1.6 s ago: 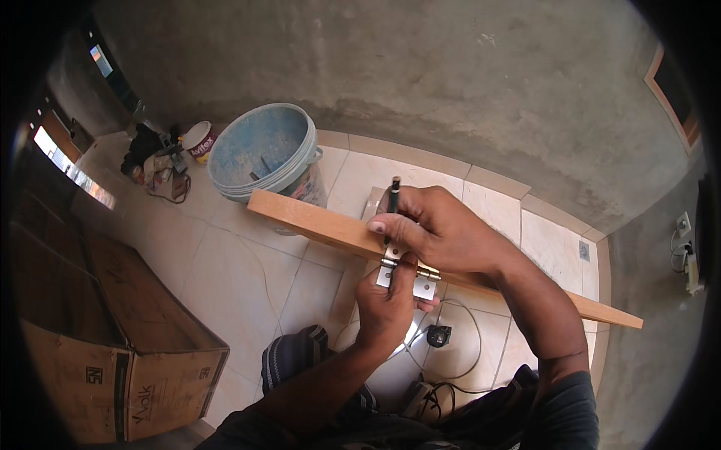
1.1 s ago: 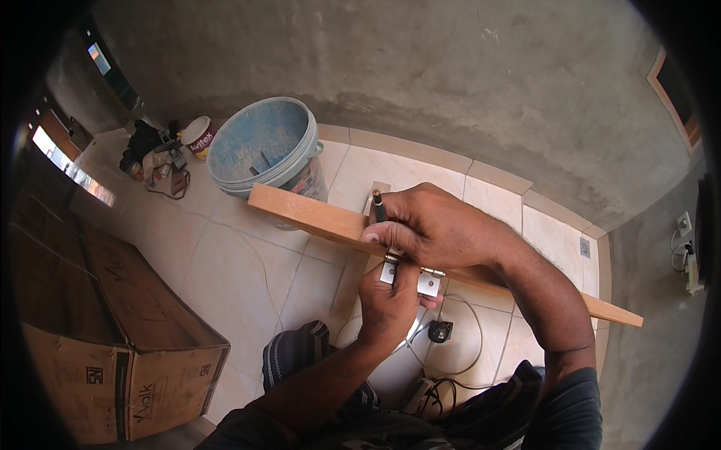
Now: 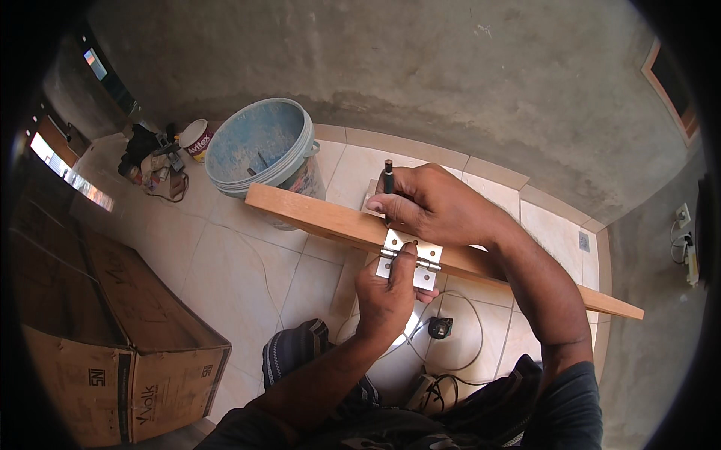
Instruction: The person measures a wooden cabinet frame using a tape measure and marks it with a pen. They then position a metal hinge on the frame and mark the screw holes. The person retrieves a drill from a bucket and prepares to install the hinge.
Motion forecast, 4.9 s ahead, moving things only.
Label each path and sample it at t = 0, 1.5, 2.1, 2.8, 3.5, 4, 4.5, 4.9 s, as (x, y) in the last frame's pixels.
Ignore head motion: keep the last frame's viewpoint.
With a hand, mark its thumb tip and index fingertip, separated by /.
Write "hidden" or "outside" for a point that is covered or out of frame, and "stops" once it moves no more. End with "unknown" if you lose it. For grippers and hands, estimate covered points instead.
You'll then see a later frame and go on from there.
metal butt hinge: (410, 260) (404, 259) (403, 259) (402, 258) (480, 346) (544, 358) (617, 328) (614, 317)
black marker pen: (389, 183) (467, 218) (471, 228) (462, 252) (599, 297) (563, 360) (615, 344) (611, 333)
left hand: (411, 246)/(420, 255) (405, 244)/(412, 250) (404, 244)/(411, 249) (404, 244)/(408, 247) (483, 353)/(482, 345) (544, 355)/(541, 352) (622, 322)/(620, 313) (618, 309)/(622, 307)
right hand: (373, 204)/(397, 210) (449, 228)/(448, 236) (452, 236)/(452, 241) (447, 260)/(448, 260) (578, 291)/(577, 284) (555, 366)/(548, 352) (621, 331)/(616, 331) (617, 319)/(614, 316)

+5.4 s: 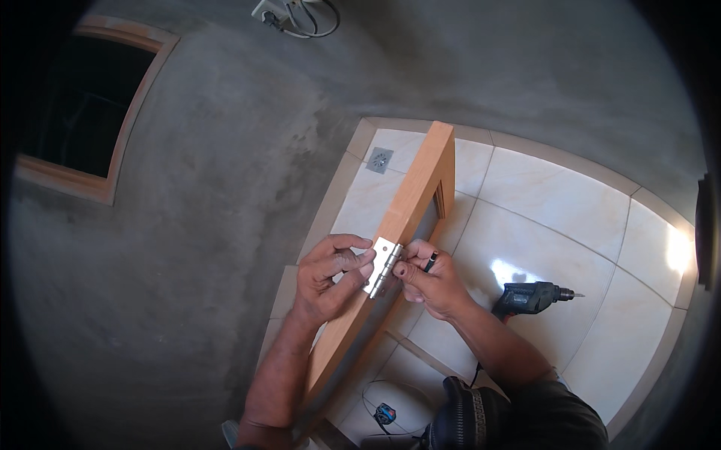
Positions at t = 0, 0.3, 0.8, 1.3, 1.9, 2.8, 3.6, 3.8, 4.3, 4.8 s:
metal butt hinge: (382, 268) (380, 272) (379, 275) (383, 271) (394, 268) (397, 269) (396, 267) (396, 268) (394, 268) (387, 269)
black marker pen: (430, 263) (428, 262) (426, 264) (441, 266) hidden hidden hidden hidden hidden (449, 253)
left hand: (365, 269)/(371, 256) (361, 272)/(369, 260) (363, 276)/(367, 266) (367, 273)/(371, 264) (377, 269)/(380, 265) (377, 268)/(376, 269) stops
right hand: (397, 264)/(397, 262) (393, 266)/(394, 266) (396, 266)/(391, 270) (402, 268)/(407, 252) (385, 307)/(415, 239) (394, 302)/(418, 240) (392, 300)/(416, 237) (391, 301)/(415, 237) (391, 300)/(413, 238) (426, 277)/(430, 239)

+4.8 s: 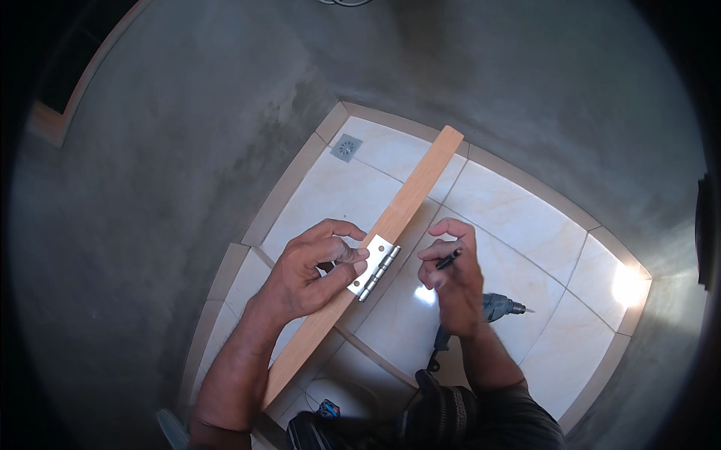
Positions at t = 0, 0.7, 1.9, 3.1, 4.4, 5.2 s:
black marker pen: (447, 260) (409, 218) (447, 245) (433, 253) (419, 266) (415, 254)
left hand: (357, 267)/(357, 265) (361, 266)/(356, 268) (358, 265)/(359, 263) (358, 268)/(358, 266) (363, 267)/(352, 244) (402, 306)/(389, 268)
right hand: (421, 281)/(427, 243) (402, 220)/(401, 220) (414, 253)/(413, 236) (405, 254)/(400, 247) (424, 266)/(389, 244) (415, 258)/(394, 240)

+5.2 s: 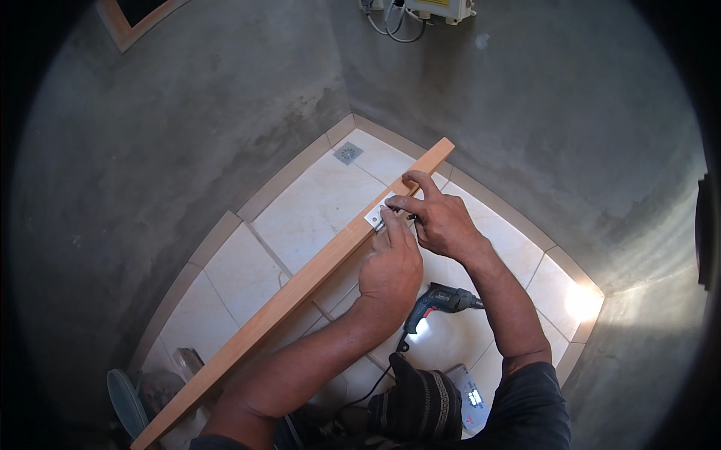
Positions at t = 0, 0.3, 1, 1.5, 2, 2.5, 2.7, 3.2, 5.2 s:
black marker pen: (412, 217) (411, 215) (426, 167) (405, 166) (403, 168) (404, 166) (402, 167) (384, 175) (364, 200)
left hand: (398, 256)/(393, 222) (401, 248)/(394, 222) (407, 241)/(399, 215) (406, 240)/(398, 219) (406, 241)/(399, 219) (407, 242)/(401, 220) (407, 241)/(400, 219) (414, 246)/(407, 228) (421, 246)/(420, 227)
right hand: (412, 220)/(398, 205) (412, 219)/(398, 203) (424, 180)/(415, 180) (395, 166)/(401, 174) (394, 170)/(404, 176) (393, 168)/(402, 175) (392, 170)/(404, 178) (372, 185)/(386, 189) (360, 211)/(371, 210)

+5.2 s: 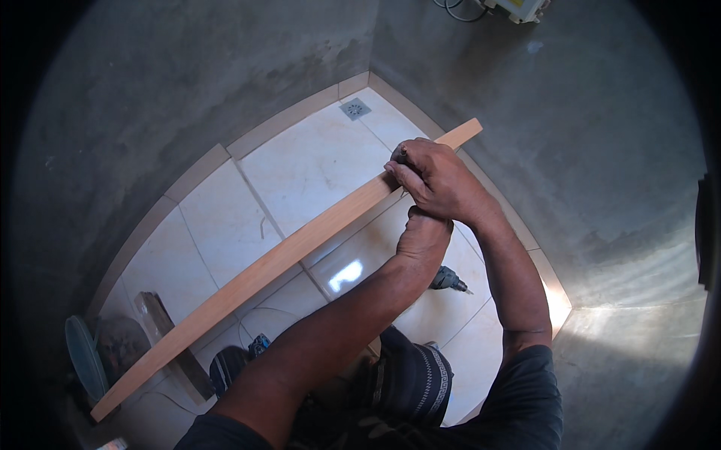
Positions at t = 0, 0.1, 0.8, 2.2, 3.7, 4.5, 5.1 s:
metal butt hinge: hidden hidden (413, 169) (330, 305) hidden (275, 341) (275, 341)
black marker pen: (399, 157) (397, 158) (445, 188) (339, 289) (273, 324) (280, 326) (280, 326)
left hand: (429, 218)/(431, 199) (430, 217)/(434, 197) (426, 210)/(427, 183) (337, 362)/(325, 345) (254, 429)/(247, 418) (121, 426)/(127, 421) (100, 379)/(105, 370)
right hand: (394, 168)/(402, 169) (395, 169)/(404, 171) (431, 185)/(424, 182) (330, 309)/(324, 305) (276, 349)/(275, 344) (270, 363)/(265, 361) (257, 380)/(255, 375)

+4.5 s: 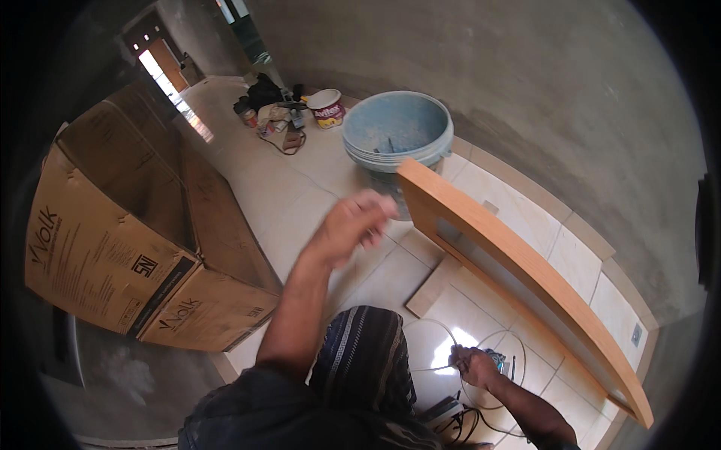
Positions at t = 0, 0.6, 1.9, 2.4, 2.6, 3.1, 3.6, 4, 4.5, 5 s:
blue plastic bucket: (399, 141) (393, 149) (379, 149) (361, 157) (341, 180) (311, 229) (319, 237) (313, 239) (318, 237) (317, 212)
wooden-handled chisel: hidden hidden hidden (361, 179) (361, 179) (361, 179) (361, 179) (330, 243) (315, 228) (451, 262)
left hand: (385, 214)/(388, 222) (368, 150)/(372, 155) (368, 152)/(367, 158) (344, 195)/(347, 188) (328, 233)/(332, 215) (294, 290)/(290, 266) (306, 303)/(293, 275) (303, 305)/(291, 282) (305, 304)/(292, 277) (296, 261)/(296, 245)
right hand: (458, 363)/(454, 355) (452, 362)/(453, 357) (523, 244)/(534, 228) (521, 242)/(529, 226) (526, 241)/(532, 230) (512, 224)/(518, 207) (337, 226)/(338, 211) (345, 228)/(351, 215) (328, 207)/(335, 189) (376, 271)/(384, 195)

